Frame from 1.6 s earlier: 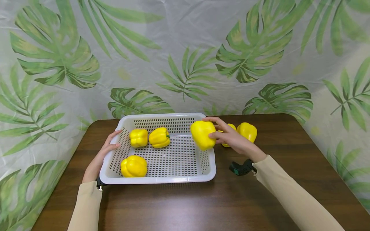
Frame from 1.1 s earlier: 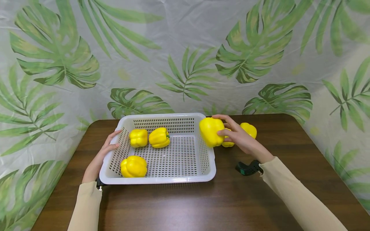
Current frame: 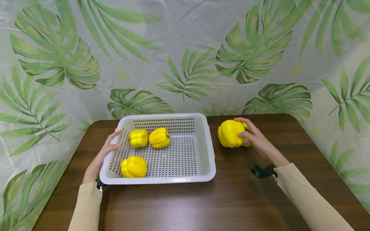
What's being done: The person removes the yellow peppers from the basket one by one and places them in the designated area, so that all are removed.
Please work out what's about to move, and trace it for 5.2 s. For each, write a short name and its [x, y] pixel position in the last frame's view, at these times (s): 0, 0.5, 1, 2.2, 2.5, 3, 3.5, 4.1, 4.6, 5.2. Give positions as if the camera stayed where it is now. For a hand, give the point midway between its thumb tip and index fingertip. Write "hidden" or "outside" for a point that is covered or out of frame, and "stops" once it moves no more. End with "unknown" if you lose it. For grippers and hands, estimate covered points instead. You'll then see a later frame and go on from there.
yellow bell pepper: [233, 133] [241, 134] [248, 133] [265, 133] [268, 133] [269, 134] [266, 136] stops
right hand: [237, 126] [244, 127] [253, 126] [270, 124] [273, 125] [273, 126] [271, 128] [273, 127] [278, 126] [265, 125]

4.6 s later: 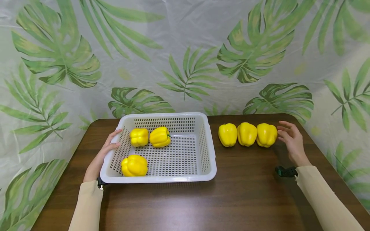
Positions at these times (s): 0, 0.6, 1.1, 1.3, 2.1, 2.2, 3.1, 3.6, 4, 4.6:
right hand: [279, 126] [266, 125] [249, 126] [243, 127] [225, 123] [223, 121] [198, 116] [185, 120] [178, 123] [170, 133]

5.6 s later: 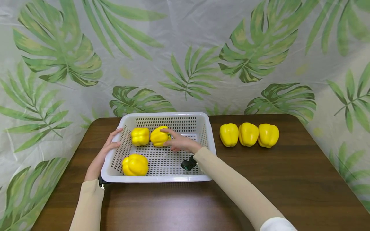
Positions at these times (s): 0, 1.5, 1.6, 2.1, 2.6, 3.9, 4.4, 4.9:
yellow bell pepper: [161, 137] [165, 139] [165, 139] [166, 139] [168, 139] [173, 132] [179, 131] [186, 129]
right hand: [165, 137] [167, 136] [168, 135] [168, 136] [169, 135] [175, 126] [182, 125] [189, 123]

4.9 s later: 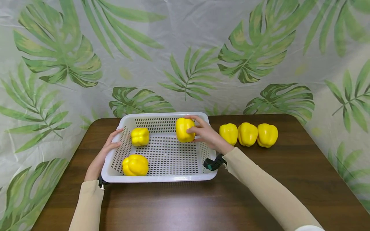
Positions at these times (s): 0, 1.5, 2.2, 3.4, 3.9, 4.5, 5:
yellow bell pepper: [185, 130] [209, 128] [221, 131] [231, 144] [233, 153] [234, 155] [235, 156]
right hand: [189, 123] [214, 121] [227, 124] [236, 138] [238, 147] stops

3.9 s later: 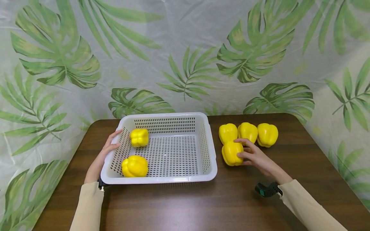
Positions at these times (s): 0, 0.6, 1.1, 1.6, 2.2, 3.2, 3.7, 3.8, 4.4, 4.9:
right hand: [238, 147] [240, 149] [240, 148] [244, 141] [237, 134] [208, 131] [188, 135] [184, 137] [164, 145] [149, 149]

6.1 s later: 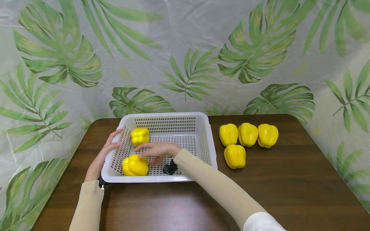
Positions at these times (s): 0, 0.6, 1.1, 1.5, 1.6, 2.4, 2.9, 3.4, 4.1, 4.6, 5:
yellow bell pepper: [135, 166] [136, 166] [141, 163] [152, 155] [156, 153] [164, 148] [165, 148] [164, 147] [167, 138] [174, 136] [180, 134]
right hand: [140, 153] [136, 157] [140, 157] [151, 150] [155, 148] [165, 144] [163, 144] [165, 143] [168, 133] [176, 130] [182, 128]

